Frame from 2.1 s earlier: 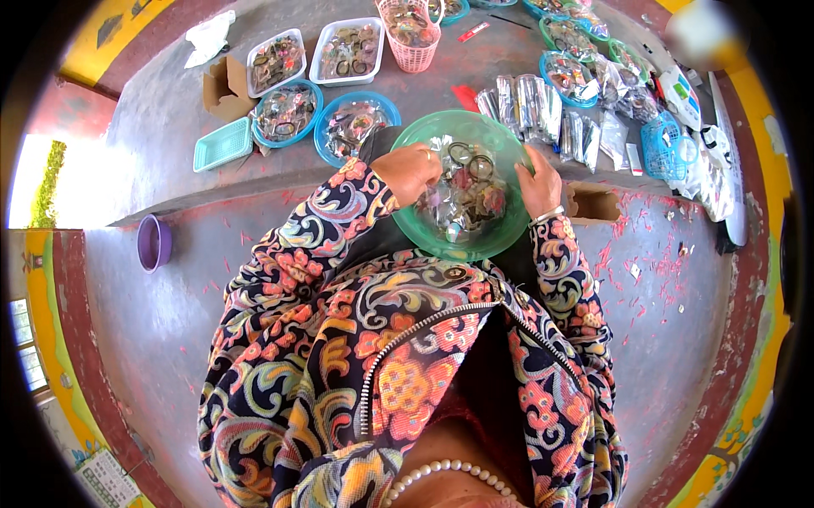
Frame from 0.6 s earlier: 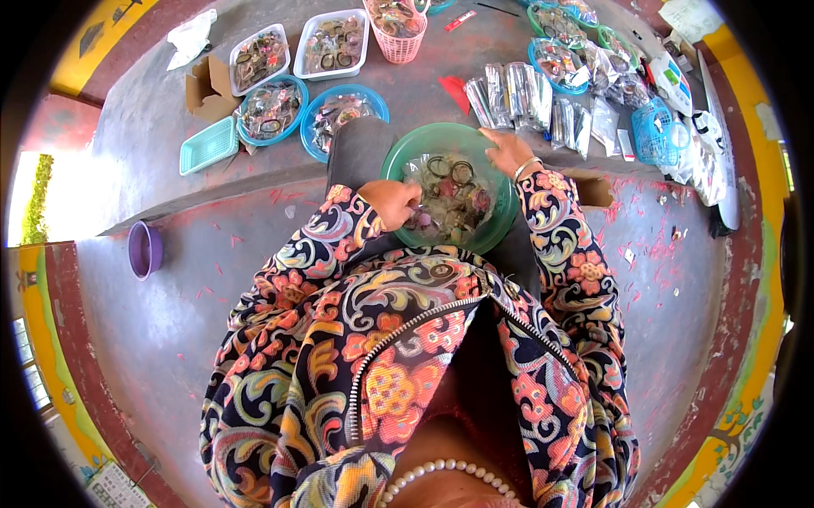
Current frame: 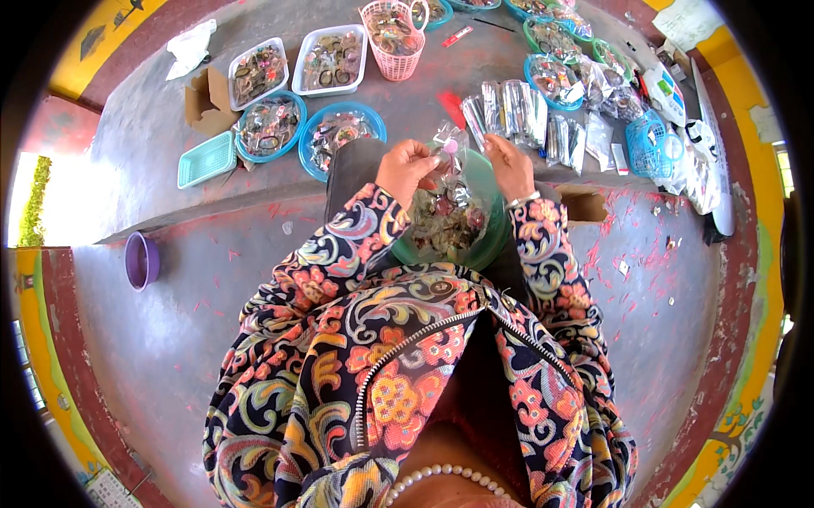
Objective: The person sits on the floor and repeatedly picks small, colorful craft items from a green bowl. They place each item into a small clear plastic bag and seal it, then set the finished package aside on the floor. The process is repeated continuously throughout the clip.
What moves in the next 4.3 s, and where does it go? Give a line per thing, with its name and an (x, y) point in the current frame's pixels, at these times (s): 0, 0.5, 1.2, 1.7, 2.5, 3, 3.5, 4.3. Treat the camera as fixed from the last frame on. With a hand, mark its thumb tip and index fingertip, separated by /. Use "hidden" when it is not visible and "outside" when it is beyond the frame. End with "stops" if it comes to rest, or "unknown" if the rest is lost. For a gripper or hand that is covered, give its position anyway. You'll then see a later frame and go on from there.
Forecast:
clear packet with pink-bead hair tie: (449, 150) (460, 176) (462, 189) (468, 187) (463, 185) (463, 187) (461, 181) (460, 155)
left hand: (435, 159)/(432, 158) (450, 178)/(445, 166) (456, 187)/(459, 191) (450, 186)/(451, 191) (441, 175)/(446, 178) (449, 181)/(452, 184) (445, 175)/(451, 174) (433, 160)/(440, 160)
right hand: (488, 150)/(487, 139) (472, 179)/(468, 180) (476, 175)/(468, 177) (493, 166)/(485, 167) (492, 168)/(484, 166) (486, 169)/(479, 167) (470, 175)/(465, 175) (480, 175)/(470, 172)

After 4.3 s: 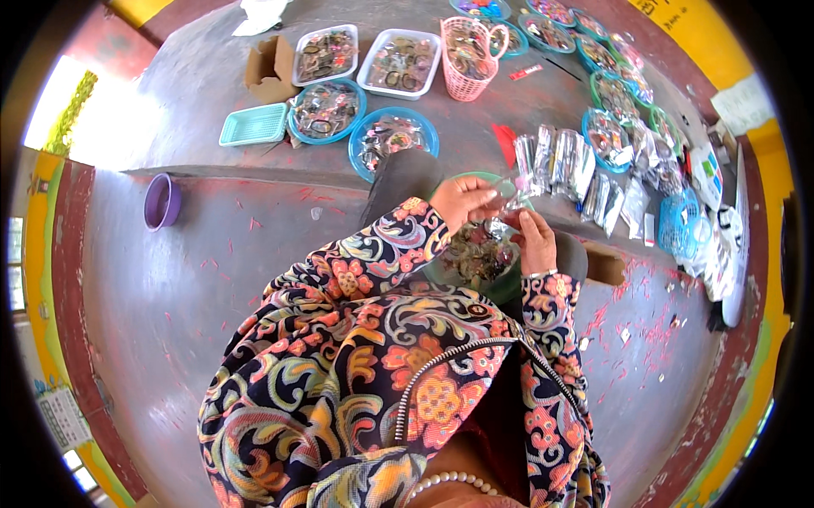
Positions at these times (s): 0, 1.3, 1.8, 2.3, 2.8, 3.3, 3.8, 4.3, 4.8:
clear packet with pink-bead hair tie: (513, 192) (405, 144) hidden hidden hidden hidden hidden hidden hidden
clear packet with black hair tie: hidden (475, 218) (475, 218) (492, 225) (490, 226) (509, 211) (514, 220) (515, 224) (510, 216)
left hand: (488, 191)/(494, 192) (400, 164)/(401, 160) (483, 156)/(493, 164) (486, 196)/(491, 203) (483, 190)/(489, 198) (496, 202)/(498, 208) (494, 214)/(494, 218) (497, 227)/(498, 229) (496, 221)/(496, 222)
right hand: (525, 215)/(517, 210) (497, 242)/(494, 246) (525, 228)/(524, 222) (501, 228)/(511, 216) (502, 224)/(506, 220) (525, 215)/(524, 221) (531, 214)/(524, 215) (532, 214)/(525, 215) (519, 217)/(516, 222)

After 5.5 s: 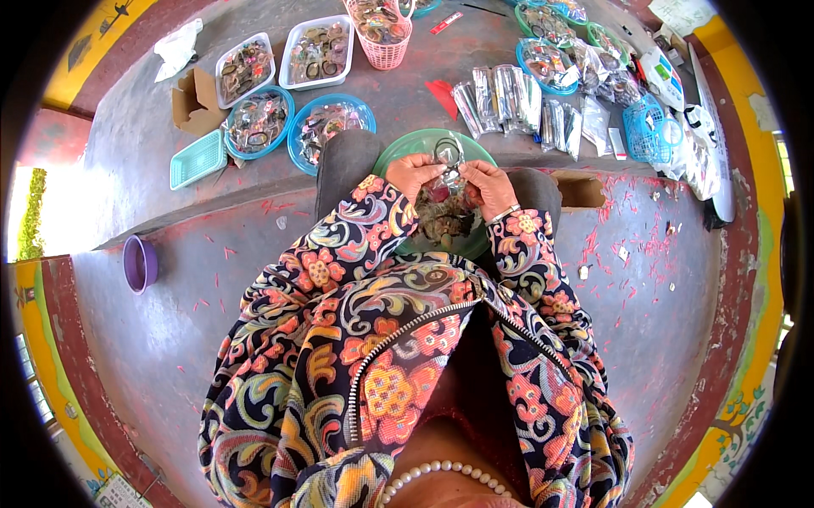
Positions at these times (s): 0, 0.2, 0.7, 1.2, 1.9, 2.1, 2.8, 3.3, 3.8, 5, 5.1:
clear packet with black hair tie: (449, 160) (448, 162) (448, 164) (454, 174) (458, 177) (459, 170) (309, 136) (325, 121) stops
left hand: (441, 167)/(443, 164) (442, 171)/(446, 165) (446, 181)/(449, 175) (453, 195)/(454, 188) (453, 178)/(459, 182) (450, 171)/(456, 175) (306, 133)/(305, 135) (314, 97)/(318, 97) (431, 146)/(441, 154) (453, 161)/(459, 169) (457, 170)/(461, 175)
right hand: (464, 166)/(464, 173) (467, 166)/(466, 171) (468, 163)/(465, 163) (472, 163)/(469, 162) (476, 160)/(472, 164) (489, 157)/(478, 161) (479, 174)/(469, 183) (484, 170)/(473, 179) (522, 168)/(515, 172) (489, 174)/(483, 167) (483, 176)/(478, 170)

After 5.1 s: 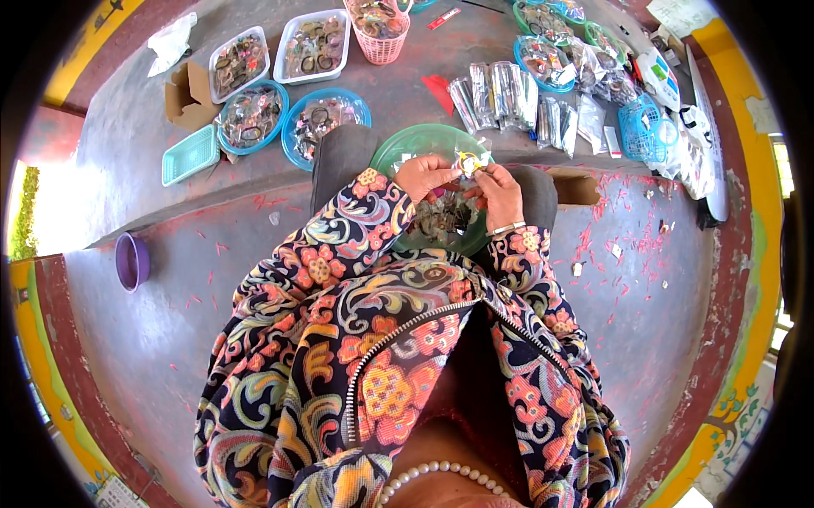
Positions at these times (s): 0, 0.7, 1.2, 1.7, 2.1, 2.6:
clear packet with yellow and pink charm: (469, 164) (477, 161) (462, 170) (461, 177) stops
left hand: (453, 168)/(456, 173) (437, 151)/(443, 165) (449, 181)/(447, 179) (451, 179)/(456, 181) (451, 174)/(451, 179) (454, 183)/(456, 180)

